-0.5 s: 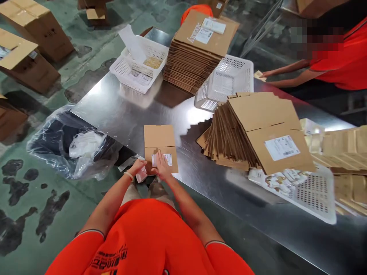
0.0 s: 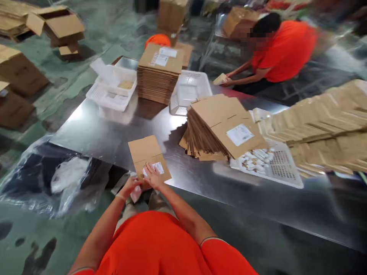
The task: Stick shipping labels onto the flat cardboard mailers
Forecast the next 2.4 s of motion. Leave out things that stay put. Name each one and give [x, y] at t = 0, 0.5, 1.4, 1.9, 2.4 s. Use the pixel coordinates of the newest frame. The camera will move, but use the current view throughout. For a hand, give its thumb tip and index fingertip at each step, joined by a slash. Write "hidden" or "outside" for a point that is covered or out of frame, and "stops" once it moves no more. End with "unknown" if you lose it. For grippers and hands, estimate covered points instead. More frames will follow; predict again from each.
flat cardboard mailer: [149, 158] [182, 132] [230, 123] stops
white shipping label: [154, 170] [198, 143] [239, 133] stops
white label backing strip: [135, 192] [150, 187] [128, 183] [123, 182] [126, 175]
left hand: [146, 180]/[140, 183] [156, 179]/[155, 173] [123, 176]/[124, 170] [130, 182]/[126, 178] [130, 171]/[127, 174]
right hand: [146, 177]/[147, 166] [210, 151]/[219, 145] [132, 182]/[131, 176] [127, 181]/[127, 183] [130, 168]/[128, 170]

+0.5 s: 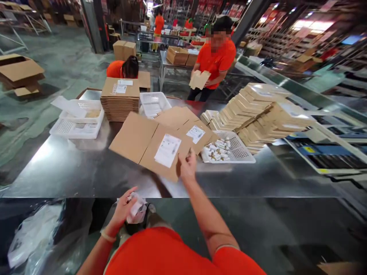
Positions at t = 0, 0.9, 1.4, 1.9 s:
flat cardboard mailer: [151, 145] [186, 128] stops
white shipping label: [167, 150] [194, 135] stops
white label backing strip: [136, 209] [111, 214] [107, 214] [110, 206]
left hand: [139, 198]/[139, 191] [104, 207]/[106, 200] [114, 211]/[109, 209] [114, 200]/[111, 205]
right hand: [177, 155]/[183, 148] [117, 210]/[114, 204] [111, 212]/[112, 214] [114, 196]/[112, 199]

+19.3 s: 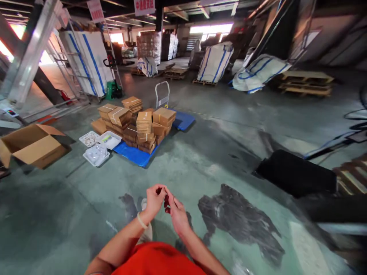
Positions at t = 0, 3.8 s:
left hand: [166, 188]/[167, 190] [173, 246]/[173, 254]

